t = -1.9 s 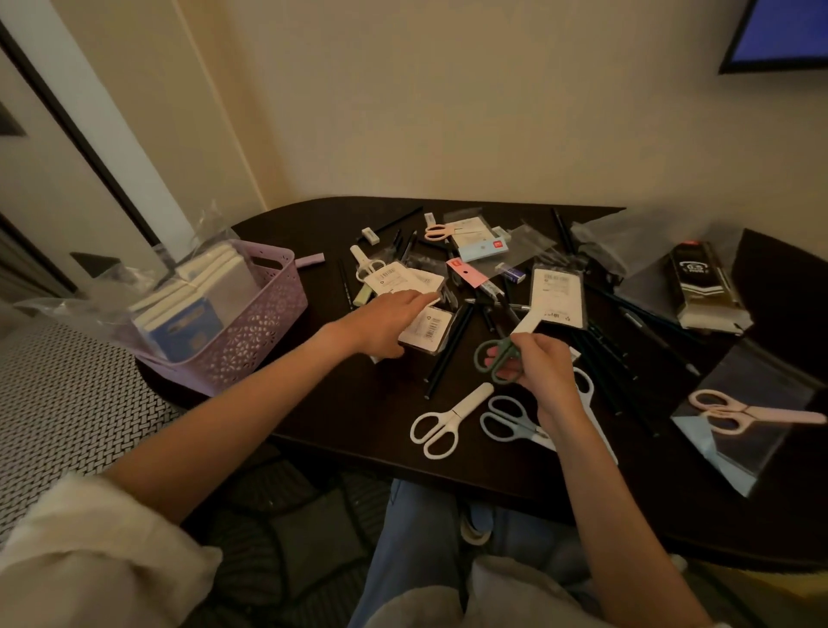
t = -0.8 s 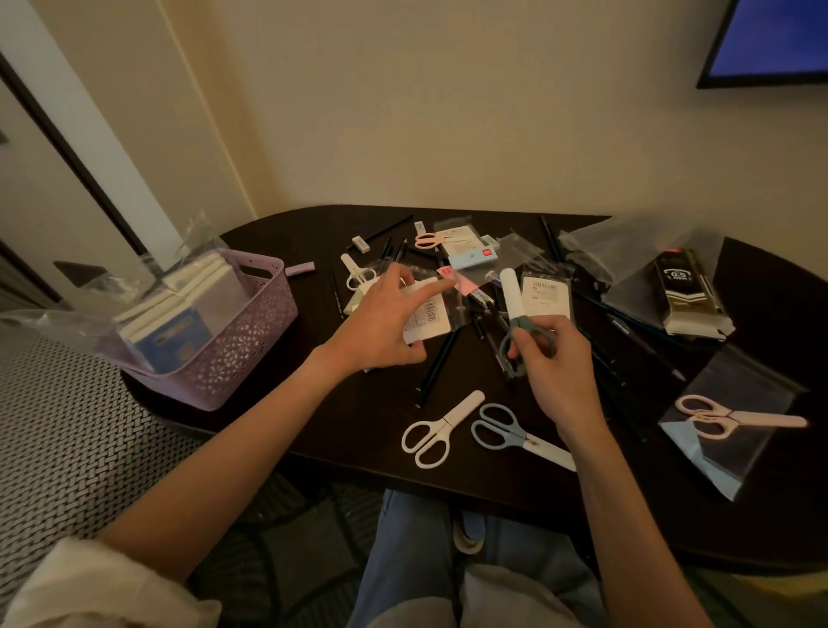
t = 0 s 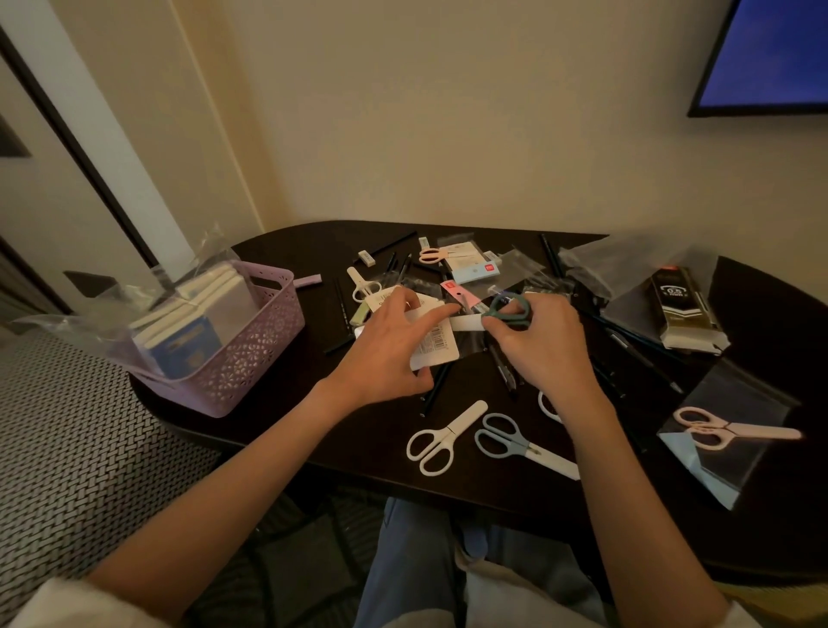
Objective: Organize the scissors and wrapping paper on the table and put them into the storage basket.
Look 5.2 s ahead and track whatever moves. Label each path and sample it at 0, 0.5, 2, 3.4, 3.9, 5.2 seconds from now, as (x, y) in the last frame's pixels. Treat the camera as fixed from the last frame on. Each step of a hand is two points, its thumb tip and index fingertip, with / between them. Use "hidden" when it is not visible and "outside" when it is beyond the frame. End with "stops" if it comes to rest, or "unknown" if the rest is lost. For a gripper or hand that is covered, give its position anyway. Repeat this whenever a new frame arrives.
green-handled scissors with white cap: (492, 317) (472, 293) hidden hidden hidden hidden
clear packaging sleeve with white card: (433, 337) (440, 329) (398, 314) (398, 365) (393, 365) (208, 253)
left hand: (434, 370)/(455, 299) (444, 361)/(452, 283) (427, 338)/(369, 289) (384, 335)/(379, 325) (390, 335)/(382, 316) (189, 210)/(188, 201)
right hand: (486, 313)/(493, 309) (477, 279)/(481, 276) (410, 307)/(418, 281) (407, 331)/(416, 313) (399, 332)/(396, 319) (295, 271)/(296, 261)

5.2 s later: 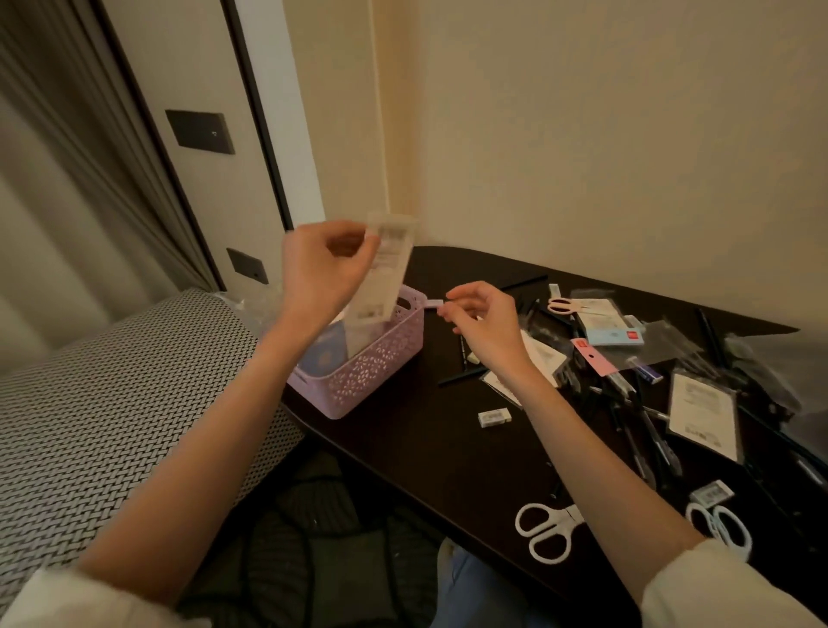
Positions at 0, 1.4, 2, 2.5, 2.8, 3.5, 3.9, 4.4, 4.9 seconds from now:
white scissors with cap: (559, 524) (559, 524) (548, 528) (575, 444) (655, 424) (672, 433) (696, 446) (704, 432) (683, 424)
clear packaging sleeve with white card: (538, 354) (538, 354) (538, 354) (538, 354) (547, 365) (550, 346) (628, 398) (623, 429) (643, 431)
left hand: (376, 233)/(377, 225) (392, 311)/(400, 303) (485, 427)/(495, 405) (517, 387)/(518, 363) (547, 396)/(539, 355) (519, 368)/(539, 340) (551, 396)/(594, 381) (537, 433)/(590, 420) (534, 452)/(571, 365)
right hand: (444, 304)/(446, 294) (539, 388)/(537, 374) (545, 532)/(533, 514) (582, 450)/(573, 435) (667, 415)/(662, 399) (692, 439)/(685, 410) (664, 392)/(679, 398) (662, 398)/(668, 394) (635, 384)/(645, 382)

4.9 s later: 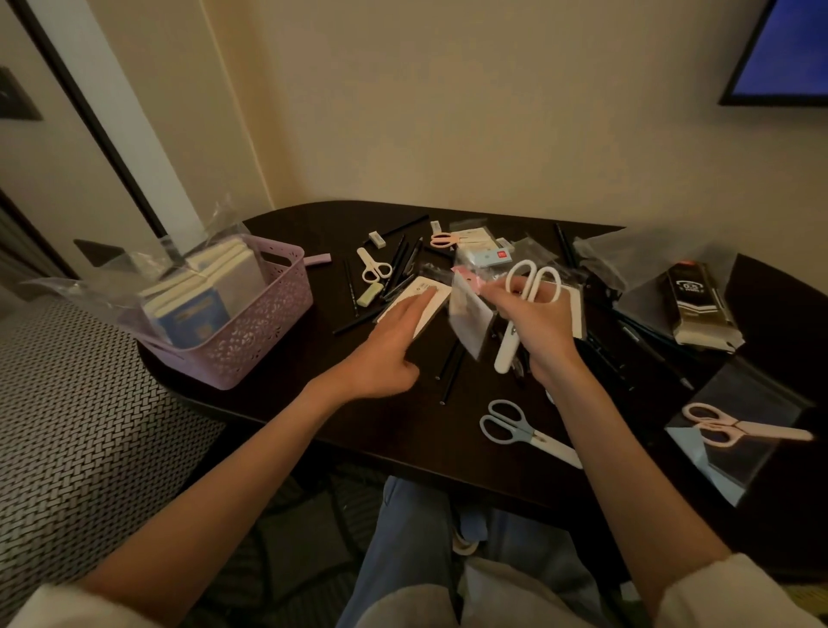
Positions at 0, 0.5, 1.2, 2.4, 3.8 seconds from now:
white scissors with cap: (523, 311) (513, 311) (506, 264) (425, 302) hidden
clear packaging sleeve with white card: (471, 315) (442, 309) (434, 319) (422, 322) (401, 341)
left hand: (416, 367)/(435, 283) (467, 333)/(430, 258) (448, 345)/(444, 281) (448, 345)/(411, 281) (375, 307)/(366, 273)
right hand: (482, 285)/(489, 281) (474, 287)/(474, 287) (513, 233)/(488, 237) (428, 302)/(423, 289) (424, 296)/(413, 290)

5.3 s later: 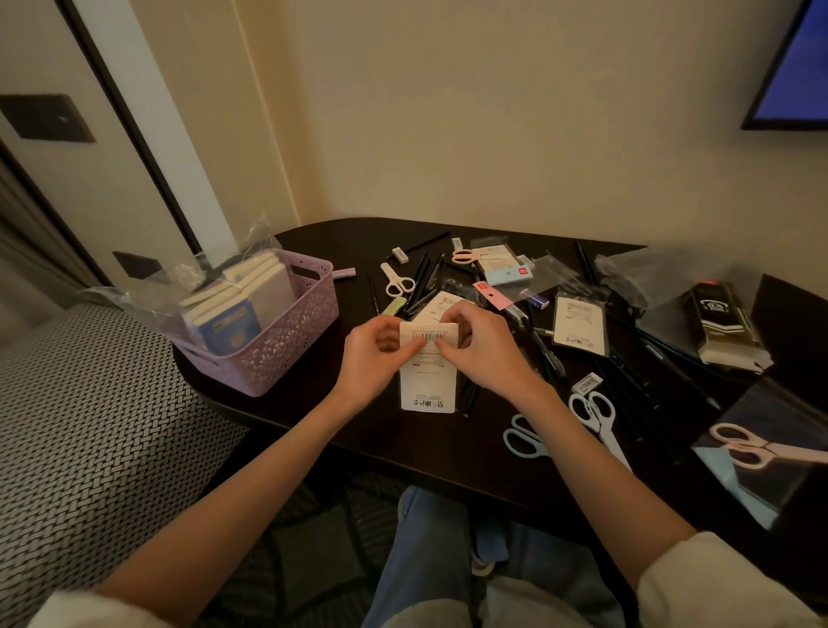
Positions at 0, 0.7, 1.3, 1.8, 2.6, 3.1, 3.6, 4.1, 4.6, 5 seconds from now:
clear packaging sleeve with white card: (428, 368) (417, 356) (391, 309) (252, 281) (272, 310) hidden hidden hidden hidden hidden
blue-handled scissors with white cap: (530, 442) (530, 442) (530, 442) (530, 442) (530, 442) (530, 442) (530, 442) (530, 442) (545, 441) (565, 404)
clear packaging sleeve with white card: (437, 308) (437, 308) (437, 308) (437, 308) (437, 308) (437, 308) (437, 308) (454, 312) (470, 309) (503, 336)
left hand: (422, 341)/(412, 326) (396, 323)/(393, 292) (378, 327)/(380, 298) (242, 278)/(221, 272) (251, 297)/(257, 294) (284, 287)/(292, 305) (425, 320)/(414, 300) (455, 334)/(417, 306) (460, 335)/(432, 300) (484, 383)/(452, 316)
right hand: (435, 339)/(440, 322) (449, 332)/(444, 314) (422, 278)/(410, 280) (385, 289)/(387, 272) (389, 328)/(388, 306) (426, 336)/(428, 316) (490, 343)/(494, 317) (573, 393)/(581, 382) (520, 442)/(528, 411) (542, 386)/(551, 359)

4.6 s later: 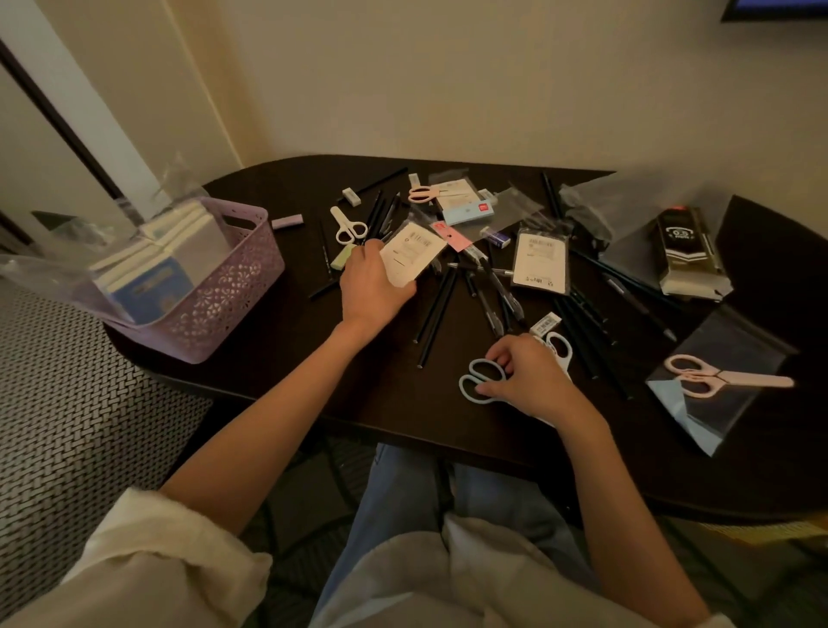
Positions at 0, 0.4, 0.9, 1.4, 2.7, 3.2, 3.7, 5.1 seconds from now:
blue-handled scissors with white cap: (499, 387) (515, 349) (498, 294) (522, 276) hidden hidden hidden hidden
clear packaging sleeve with white card: (409, 254) (438, 284) (448, 310) (458, 312) (477, 304) (489, 328) (481, 355) (475, 348)
left hand: (414, 282)/(381, 245) (437, 331)/(400, 262) (444, 351)/(418, 281) (452, 352)/(429, 283) (493, 343)/(454, 279) (496, 316)/(477, 266) (456, 300)/(469, 292) (463, 312)/(463, 293)
right hand: (475, 389)/(483, 357) (494, 332)/(503, 302) (515, 283)/(518, 268) (552, 266)/(559, 256) (513, 261)/(534, 234) (517, 281)/(520, 265) (511, 312)/(504, 296) (495, 317)/(491, 300)

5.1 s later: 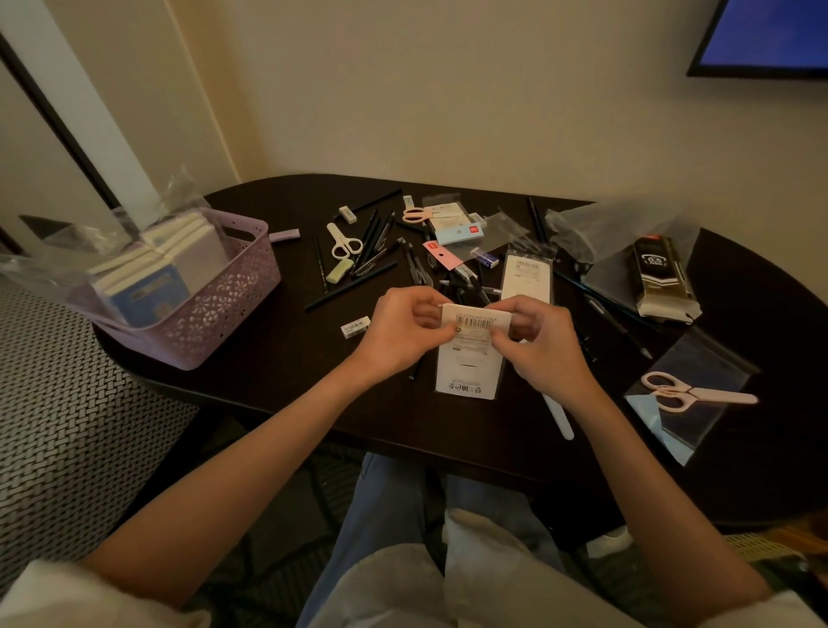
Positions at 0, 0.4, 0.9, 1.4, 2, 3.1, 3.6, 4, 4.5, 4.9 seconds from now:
clear packaging sleeve with white card: (471, 351) (459, 338) (354, 284) (175, 204) (200, 266) hidden hidden hidden hidden hidden
pale blue scissors with cap: (554, 407) (554, 407) (554, 407) (554, 407) (554, 407) (554, 407) (544, 383) (542, 373) (565, 357) (576, 309)
clear packaging sleeve with white card: (527, 278) (527, 278) (527, 278) (527, 278) (527, 278) (527, 278) (527, 278) (527, 278) (532, 281) (506, 260)
left hand: (455, 325)/(455, 307) (436, 301)/(443, 282) (345, 301)/(350, 284) (147, 223)/(162, 234) (175, 273)/(175, 284) (255, 247)/(254, 240) (459, 321)/(465, 300) (499, 294)/(495, 284) (529, 277)/(506, 271) (488, 259)/(487, 259)
right hand: (485, 331)/(482, 314) (485, 316)/(476, 295) (391, 265)/(382, 243) (352, 276)/(348, 257) (343, 303)/(338, 285) (396, 321)/(391, 301) (529, 367)/(550, 347) (518, 372)/(544, 340) (534, 348)/(544, 347) (569, 296)/(565, 302)

